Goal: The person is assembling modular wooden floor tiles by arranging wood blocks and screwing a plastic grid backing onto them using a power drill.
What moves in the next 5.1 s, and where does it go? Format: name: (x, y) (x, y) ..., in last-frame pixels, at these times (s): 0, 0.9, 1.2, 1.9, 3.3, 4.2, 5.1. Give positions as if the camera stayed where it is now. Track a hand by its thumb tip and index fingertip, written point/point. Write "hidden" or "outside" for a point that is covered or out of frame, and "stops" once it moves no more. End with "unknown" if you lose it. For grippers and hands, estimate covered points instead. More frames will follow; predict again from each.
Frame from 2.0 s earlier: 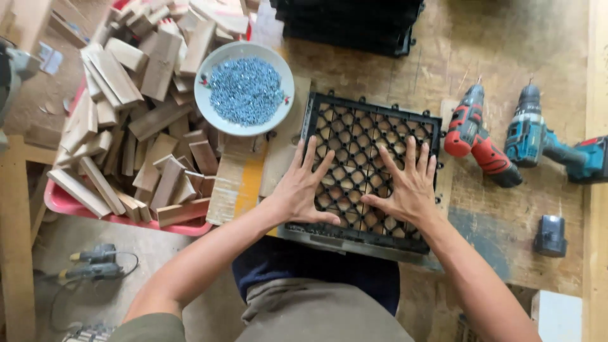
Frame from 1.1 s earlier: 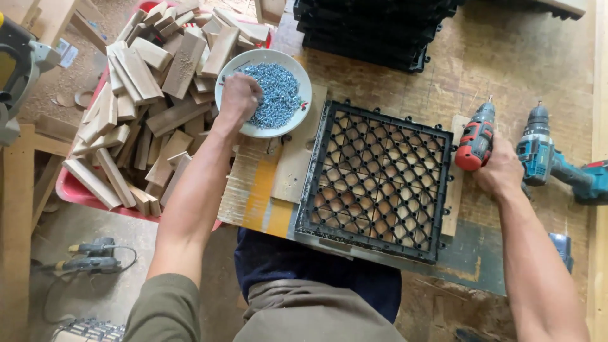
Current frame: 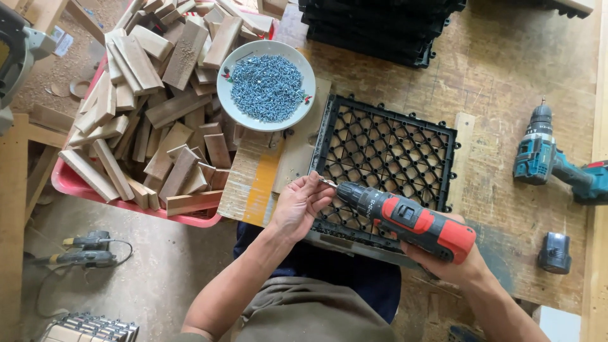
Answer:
red and black cordless drill: (418, 224) (429, 223) (401, 216) (362, 204) (466, 161) (538, 193) (491, 244)
small silver screw: (322, 180) (337, 209) hidden hidden hidden hidden hidden
left hand: (316, 174)/(322, 180) (337, 194)/(350, 170) (339, 195)/(351, 170) (337, 188)/(351, 171) (358, 212)/(368, 147) (282, 95)/(282, 96) (394, 198)/(401, 197)
right hand: (403, 244)/(407, 237) (442, 250)/(449, 247) (418, 241)/(418, 230) (388, 223)/(371, 214) (463, 185)/(485, 143) (504, 204)/(515, 184) (478, 269)/(488, 264)

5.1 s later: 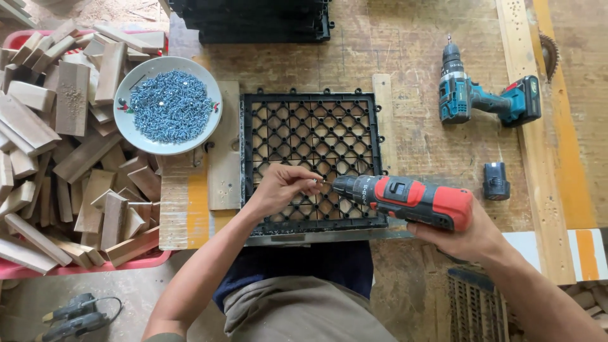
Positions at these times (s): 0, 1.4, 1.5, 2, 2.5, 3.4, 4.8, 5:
red and black cordless drill: (413, 200) (463, 205) (456, 202) (440, 198) (423, 193) (410, 137) (390, 142) (389, 143)
small silver screw: (321, 181) (374, 201) (376, 202) hidden hidden hidden hidden hidden
left hand: (317, 183)/(324, 180) (373, 239)/(376, 172) (375, 233)/(373, 174) (376, 233)/(373, 174) (375, 232)/(373, 174) (171, 121)/(167, 124) (293, 124)/(299, 124) (296, 123)/(303, 124)
right hand: (412, 226)/(420, 219) (471, 233)/(483, 229) (465, 228)/(469, 221) (454, 222)/(462, 215) (441, 209)/(425, 200) (408, 164)/(422, 154) (387, 173)/(389, 157) (385, 171)/(387, 154)

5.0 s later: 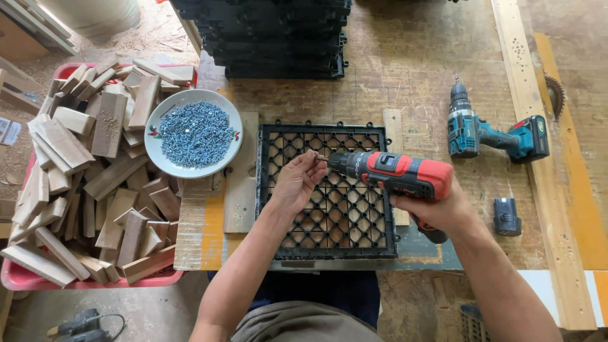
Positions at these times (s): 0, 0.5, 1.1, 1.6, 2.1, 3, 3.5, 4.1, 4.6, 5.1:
red and black cordless drill: (399, 176) (408, 179) (432, 109) (408, 105) (401, 115) (403, 150) (393, 175) (390, 174) (409, 100) (370, 101)
small silver screw: (317, 158) (330, 158) hidden hidden hidden hidden hidden hidden hidden hidden
small silver screw: hidden hidden hidden hidden hidden hidden (302, 165) (306, 167) (343, 127) hidden
left hand: (311, 153)/(317, 154) (324, 156)/(330, 160) (392, 201)/(380, 159) (392, 201)/(379, 157) (391, 203)/(380, 156) (194, 133)/(196, 134) (296, 160)/(300, 158) (303, 165)/(307, 167) (347, 188)/(334, 153) (348, 192)/(342, 159)
right hand: (394, 203)/(397, 186) (404, 200)/(407, 193) (431, 139)/(440, 134) (414, 131)/(422, 121) (413, 139)/(421, 122) (396, 178)/(402, 160) (387, 203)/(388, 188) (385, 201)/(385, 183) (415, 135)/(406, 113) (377, 132)/(383, 118)

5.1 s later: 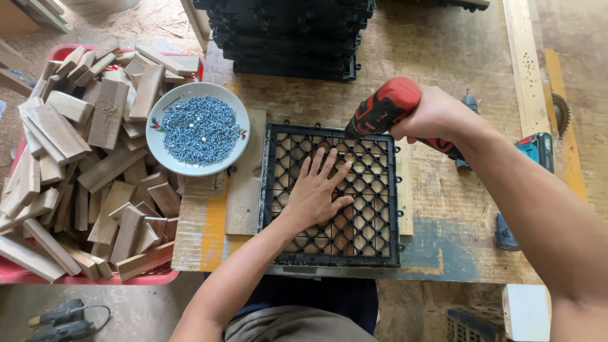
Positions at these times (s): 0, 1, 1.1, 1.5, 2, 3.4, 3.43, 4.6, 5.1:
red and black cordless drill: (387, 108) (379, 106) (376, 106) (373, 116) (398, 131) (370, 147) (373, 146) (361, 106) (351, 112)
left hand: (354, 198)/(350, 164) (353, 199)/(348, 164) (354, 199)/(349, 164) (302, 154)/(296, 132) (209, 132)/(204, 137) (287, 141)/(298, 142) (288, 142)/(299, 143) (344, 204)/(339, 170) (345, 203)/(339, 170)
right hand: (392, 141)/(398, 127) (386, 133)/(395, 125) (389, 133)/(394, 126) (386, 146)/(394, 126) (399, 162)/(407, 151) (378, 169)/(380, 161) (379, 171)/(381, 164) (370, 134)/(373, 122) (365, 136)/(366, 113)

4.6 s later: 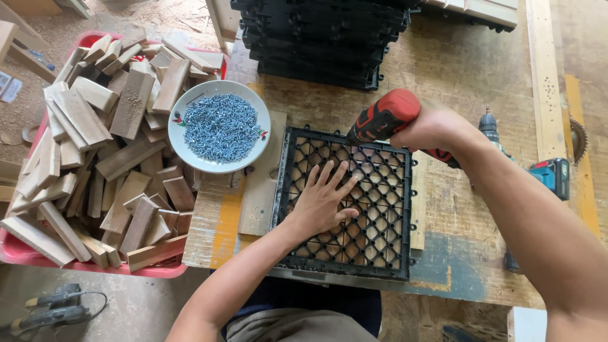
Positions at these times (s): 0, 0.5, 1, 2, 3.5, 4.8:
red and black cordless drill: (387, 118) (376, 123) (410, 134) (366, 167) (396, 124) (351, 105)
small silver screw: hidden hidden hidden (225, 123) (330, 134) hidden
left hand: (360, 213)/(356, 178) (360, 212)/(355, 178) (237, 134)/(228, 135) (231, 128)/(228, 120) (345, 205)/(339, 174) (345, 206)/(338, 173)
right hand: (394, 146)/(397, 134) (389, 148)/(390, 125) (408, 164)/(411, 144) (355, 200)/(369, 180) (396, 158)/(397, 139) (362, 130)/(367, 124)

